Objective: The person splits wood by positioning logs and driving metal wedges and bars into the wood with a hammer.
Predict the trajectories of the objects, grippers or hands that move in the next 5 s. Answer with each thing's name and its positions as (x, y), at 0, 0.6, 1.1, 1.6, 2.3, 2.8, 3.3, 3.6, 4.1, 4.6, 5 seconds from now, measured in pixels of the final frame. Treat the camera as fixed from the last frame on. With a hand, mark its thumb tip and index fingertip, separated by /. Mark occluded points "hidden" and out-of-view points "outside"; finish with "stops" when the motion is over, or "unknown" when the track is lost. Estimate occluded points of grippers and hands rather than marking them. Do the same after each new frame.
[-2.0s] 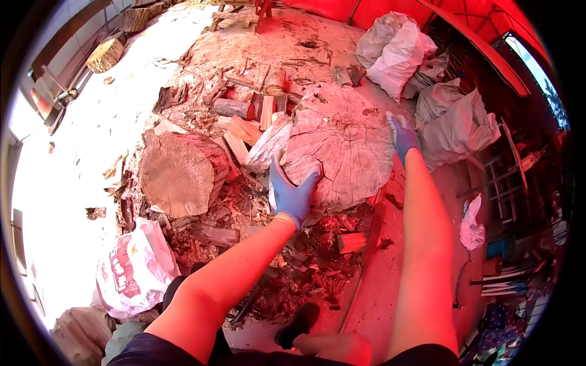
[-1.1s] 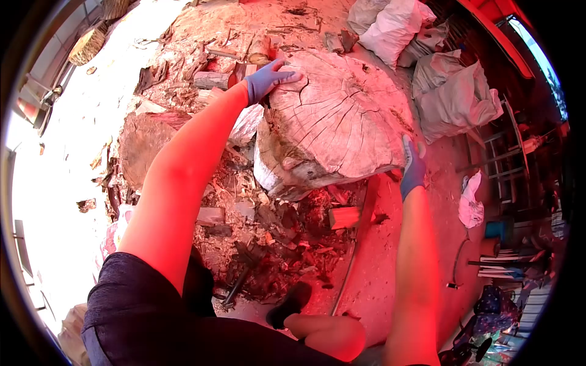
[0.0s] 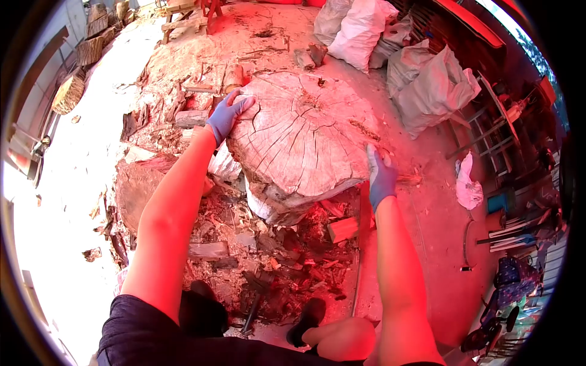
long metal splitting bar with blade: (363, 242) (363, 242) (363, 242) (360, 255) (397, 311) (292, 265) (259, 233) (255, 219) (309, 190) (265, 214) (249, 222)
left hand: (249, 100)/(241, 91) (226, 160)/(218, 141) (170, 298)/(170, 288) outside/(223, 349) outside outside (271, 359)/(263, 355) (262, 348)/(256, 345) outside/(256, 365) unknown
right hand: (372, 147)/(372, 146) (375, 227)/(375, 222) (344, 313)/(350, 310) (333, 316)/(338, 315) outside (254, 356)/(256, 350) (233, 307)/(241, 315) (224, 296)/(233, 306) outside unknown

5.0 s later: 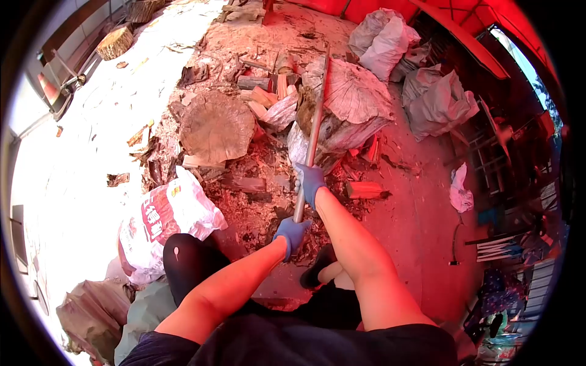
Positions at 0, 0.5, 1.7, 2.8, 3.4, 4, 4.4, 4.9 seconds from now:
hatchet with shiny metal handle: hidden hidden (352, 293) (392, 143) (257, 87) (279, 96) (295, 88) (314, 74)
dark short sledgehammer: (279, 241) (279, 241) (279, 241) (279, 241) (279, 241) (279, 241) (298, 229) (331, 208)
left hand: (312, 221)/(308, 228) (308, 223)/(303, 227) (303, 225)/(303, 230) (379, 202)/(376, 185) (271, 108)/(266, 115) (291, 118)/(288, 124) (298, 108)/(299, 120) (309, 86)/(319, 100)
right hand: (294, 163)/(298, 169) (292, 166)/(296, 171) (341, 301)/(344, 307) (382, 170)/(371, 151) (300, 242)/(303, 248) (308, 251)/(311, 255) (301, 240)/(301, 244) (331, 226)/(331, 227)

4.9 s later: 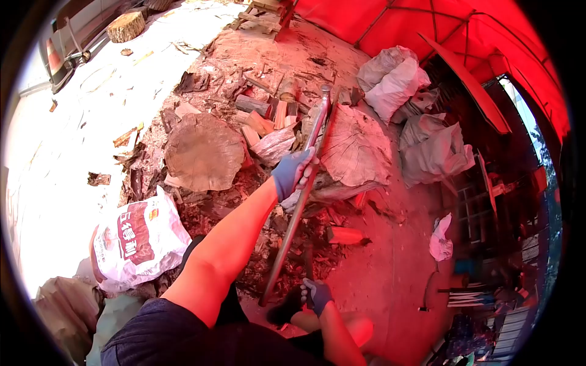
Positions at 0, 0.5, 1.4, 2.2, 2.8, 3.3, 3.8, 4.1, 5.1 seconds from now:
hatchet with shiny metal handle: (317, 126) (316, 129) (321, 134) (321, 133) (321, 133) (321, 132) (319, 134) (319, 133) (305, 138)
dark short sledgehammer: (309, 265) (371, 203) (368, 82) (336, 118) (340, 109) (340, 111) (342, 116) (342, 106) (365, 204)
left hand: (310, 147)/(317, 163) (310, 159)/(301, 170) (319, 163)/(306, 172) (319, 166)/(306, 171) (320, 168)/(307, 172) (318, 168)/(305, 169) (315, 167)/(302, 168) (315, 167)/(301, 167) (287, 167)/(282, 162)
right hand: (305, 280)/(306, 282) (367, 235)/(358, 234) (373, 118)/(361, 132) (346, 131)/(342, 154) (352, 131)/(346, 157) (348, 125)/(340, 150) (350, 126)/(345, 152) (347, 119)/(342, 141) (356, 226)/(351, 238)

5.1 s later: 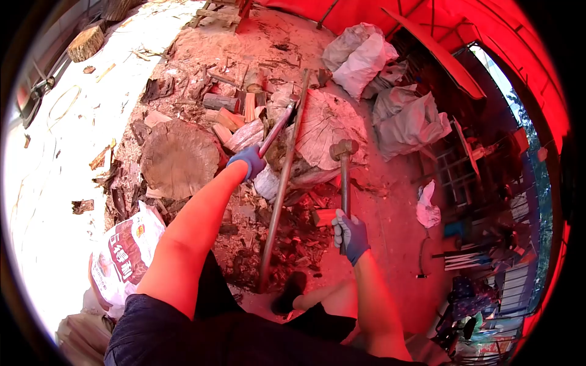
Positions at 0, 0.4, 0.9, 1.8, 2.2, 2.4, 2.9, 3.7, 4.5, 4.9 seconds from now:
long metal splitting bar with blade: (284, 181) (284, 181) (284, 181) (290, 181) (303, 188) (337, 180) (360, 163) (296, 193) (302, 188) (303, 185)
hatchet with shiny metal handle: (277, 130) (251, 121) (223, 140) (255, 112) (258, 115) (249, 121) (229, 145) (237, 142) (260, 122) (252, 142)
dark short sledgehammer: (345, 188) (306, 247) (278, 262) (263, 272) stops
thick split wood slab with dark streak: (278, 108) (272, 105) (271, 105) (271, 104) (272, 104) (267, 105) (256, 115) (258, 137) (267, 136) (235, 194)
left hand: (262, 161)/(257, 156) (220, 141)/(220, 137) (211, 173)/(208, 170) (246, 131)/(236, 135) (249, 130)/(235, 129) (240, 141)/(228, 141) (227, 162)/(221, 168) (223, 163)/(214, 162) (254, 147)/(245, 154) (247, 157)/(239, 164)
right hand: (340, 211)/(337, 222) (300, 255)/(300, 260) (276, 264)/(275, 271) (275, 252)/(274, 258) (302, 258)/(296, 260) (363, 240)/(346, 240) (401, 227)/(399, 218) (294, 266)/(293, 268) (308, 266)/(306, 269) (310, 264)/(307, 267)

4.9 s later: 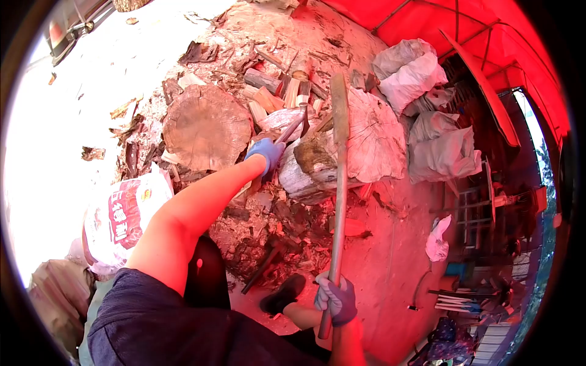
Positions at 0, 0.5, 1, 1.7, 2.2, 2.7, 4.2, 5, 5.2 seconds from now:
long metal splitting bar with blade: (342, 192) (356, 226) (423, 288) (339, 263) (349, 245) stops
hatchet with shiny metal handle: (290, 129) (248, 177) (279, 219) (242, 246) (249, 254) stops
left hand: (282, 144)/(271, 150) (234, 202)/(226, 208) (267, 233)/(255, 239) (227, 274)/(227, 271) (301, 214)/(288, 202) (347, 167)/(311, 141) (351, 132)/(329, 118) (343, 124)/(325, 112) (346, 124)/(326, 112)
right hand: (325, 280)/(321, 281) (350, 296)/(341, 295) (396, 341)/(393, 336) (315, 317)/(320, 317) (357, 257)/(357, 260) (397, 141)/(406, 146) (400, 164)/(410, 163) stops

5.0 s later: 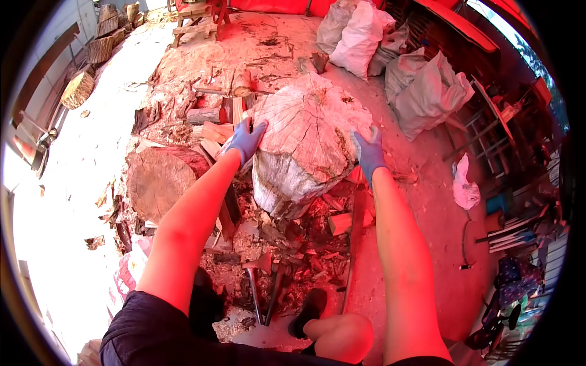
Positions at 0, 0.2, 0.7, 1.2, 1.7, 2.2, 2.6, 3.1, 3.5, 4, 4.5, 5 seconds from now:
long metal splitting bar with blade: (354, 242) (354, 242) (354, 242) (351, 249) (392, 314) (332, 331) (258, 254) (253, 243) (254, 243) hidden (259, 223) (252, 250)
left hand: (265, 124)/(249, 120) (265, 123)/(247, 120) (213, 222)/(216, 218) (175, 284)/(174, 268) outside outside (280, 354)/(272, 347) (273, 348)/(269, 342) (274, 352)/(269, 347) unknown
right hand: (354, 131)/(368, 125) (355, 130)/(368, 125) (356, 253)/(364, 249) (334, 314)/(339, 314) (379, 341)/(373, 341) outside/(288, 365) (238, 294)/(246, 298) (235, 283)/(242, 286) (239, 281)/(249, 286) unknown

